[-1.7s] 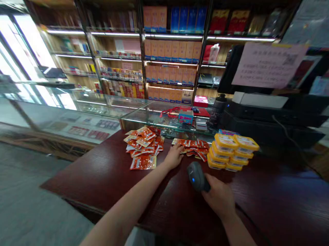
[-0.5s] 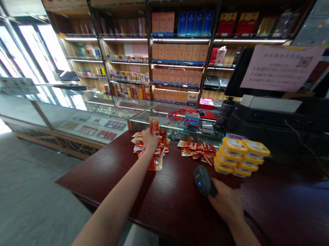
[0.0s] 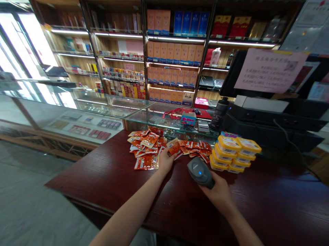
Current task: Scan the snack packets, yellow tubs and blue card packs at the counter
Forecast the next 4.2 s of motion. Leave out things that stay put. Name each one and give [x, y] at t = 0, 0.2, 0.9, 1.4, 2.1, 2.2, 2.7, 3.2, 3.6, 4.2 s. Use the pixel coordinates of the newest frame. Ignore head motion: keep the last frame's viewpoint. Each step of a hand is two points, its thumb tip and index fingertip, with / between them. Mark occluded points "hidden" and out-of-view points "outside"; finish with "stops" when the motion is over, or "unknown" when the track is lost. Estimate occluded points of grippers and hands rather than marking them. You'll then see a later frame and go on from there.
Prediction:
black barcode scanner: [199, 172] [196, 169] [197, 174] [198, 175] [199, 175] [199, 176] [199, 177] [198, 177] [199, 177] [199, 181]
orange snack packet: [173, 147] [173, 147] [176, 148] [187, 141] [193, 141] [190, 141] stops
orange snack packet: [150, 139] [150, 139] [150, 139] [150, 139] [150, 139] [150, 139] [150, 138] [151, 137] [165, 144] [172, 148]
left hand: [176, 155]/[175, 149] [176, 155]/[175, 149] [177, 154]/[176, 153] [190, 142]/[187, 144] [190, 149]/[188, 142] [189, 149]/[188, 142] [159, 138]/[159, 135] [153, 140]/[149, 132] [165, 141]/[164, 139] [172, 148]/[168, 145]
right hand: [201, 182]/[199, 173] [193, 179]/[192, 171] [205, 184]/[201, 175] [207, 185]/[203, 176] [208, 187]/[204, 176] [208, 186]/[204, 177] [208, 187]/[203, 178] [207, 186]/[203, 178] [208, 187]/[203, 177] [208, 190]/[202, 182]

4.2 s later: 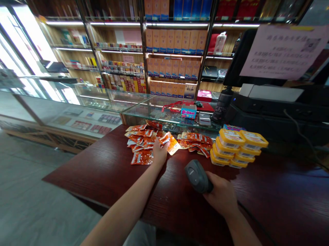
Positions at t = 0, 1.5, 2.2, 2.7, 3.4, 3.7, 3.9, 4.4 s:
black barcode scanner: [197, 176] [200, 171] [200, 170] [200, 172] [199, 172] [198, 172] [198, 173] [198, 164]
orange snack packet: [170, 143] [173, 146] [189, 145] stops
orange snack packet: [136, 128] [136, 128] [136, 128] [136, 128] [139, 127] [139, 116] [149, 124] [161, 137]
left hand: [169, 143]/[166, 139] [172, 144]/[165, 140] [183, 150]/[180, 149] [174, 141]/[173, 139] [141, 128]/[141, 131] [138, 118]/[142, 119] [144, 123]/[147, 123] [161, 143]/[157, 137]
right hand: [206, 186]/[200, 178] [207, 181]/[206, 173] [208, 181]/[205, 172] [207, 182]/[204, 174] [208, 181]/[204, 173] [207, 181]/[203, 173] [207, 182]/[203, 174] [197, 173]/[198, 169]

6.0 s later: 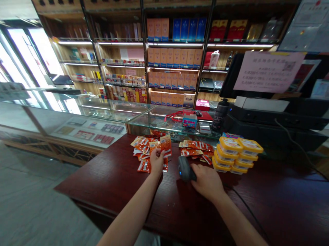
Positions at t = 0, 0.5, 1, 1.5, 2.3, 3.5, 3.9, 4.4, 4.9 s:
black barcode scanner: [185, 169] [196, 175] [198, 173] [199, 173] [201, 174] hidden [188, 170] [198, 171] [198, 170]
orange snack packet: [166, 146] [172, 145] [192, 145] [195, 146] [195, 147] [195, 147] [195, 147] [195, 147] hidden
orange snack packet: hidden hidden [154, 153] [154, 153] [153, 152] [160, 147] [162, 147] [176, 146] [202, 146]
left hand: [164, 151]/[162, 152] [170, 148]/[168, 149] [191, 143]/[189, 143] [190, 148]/[192, 142] [158, 154]/[148, 150] [165, 151]/[163, 147] [166, 151]/[164, 147] [179, 146]/[176, 146] [204, 146]/[203, 143]
right hand: [195, 178]/[193, 172] [206, 185]/[201, 173] [206, 183]/[203, 172] stops

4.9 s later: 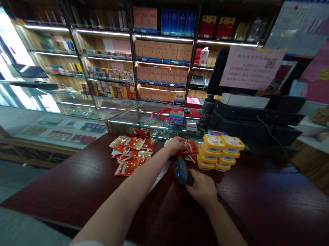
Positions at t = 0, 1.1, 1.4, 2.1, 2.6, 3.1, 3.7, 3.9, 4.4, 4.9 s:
black barcode scanner: [181, 172] [184, 173] [184, 173] [163, 165] [162, 165] [161, 165] [180, 178] [183, 176] [185, 175] [186, 177]
orange snack packet: [187, 146] [180, 148] [180, 148] [180, 148] [180, 148] [180, 148] [180, 148] [180, 148] hidden hidden
orange snack packet: [144, 156] [143, 159] [143, 152] [143, 150] [144, 151] [145, 151] [151, 152] [157, 151] [184, 145] [179, 147]
left hand: [188, 146]/[188, 143] [147, 161]/[137, 159] [148, 156]/[141, 153] [148, 156]/[145, 149] [149, 156]/[144, 151] [150, 157]/[146, 148] [152, 155]/[150, 152] [157, 151]/[155, 147] [186, 141]/[182, 136] [169, 145]/[169, 142]
right hand: [189, 182]/[188, 176] [189, 182]/[189, 176] [188, 181]/[189, 176] [155, 179]/[160, 175] unknown

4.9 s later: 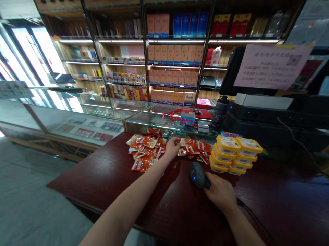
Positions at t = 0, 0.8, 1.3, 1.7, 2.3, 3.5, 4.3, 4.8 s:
black barcode scanner: [198, 176] [197, 176] [197, 176] [199, 176] [191, 172] [181, 163] [182, 163] [185, 167]
orange snack packet: [154, 132] [156, 133] [159, 134] [158, 148] [157, 145] [159, 145] [162, 145] [158, 145]
left hand: [181, 144]/[181, 141] [154, 130]/[155, 132] [155, 135]/[156, 135] [158, 145]/[160, 147] [160, 145]/[161, 144] [162, 146]/[161, 147] [164, 147]/[164, 148] [159, 145]/[157, 144]
right hand: [207, 184]/[204, 180] [207, 183]/[202, 180] [206, 183]/[203, 179] [207, 185]/[204, 180] [191, 182]/[191, 175] [178, 173]/[179, 166] [179, 173]/[179, 167] [180, 178]/[183, 166]

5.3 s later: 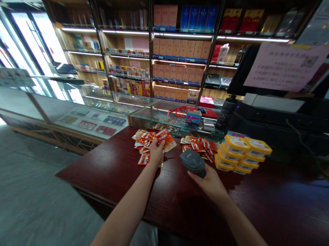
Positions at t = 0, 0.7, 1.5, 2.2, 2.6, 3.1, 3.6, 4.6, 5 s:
black barcode scanner: [193, 163] [199, 172] [204, 171] [203, 174] [203, 173] [204, 173] [203, 170] stops
orange snack packet: [167, 140] [175, 144] [188, 143] [198, 143] stops
orange snack packet: hidden hidden hidden [160, 130] [160, 129] [162, 129] [171, 142] stops
left hand: [166, 140]/[164, 140] [174, 144]/[170, 148] unknown
right hand: [189, 172]/[189, 164] [208, 182]/[205, 174] [212, 181]/[210, 174] [211, 183]/[209, 177] [211, 181]/[208, 176] [211, 181]/[209, 177] [206, 179]/[206, 173] unknown

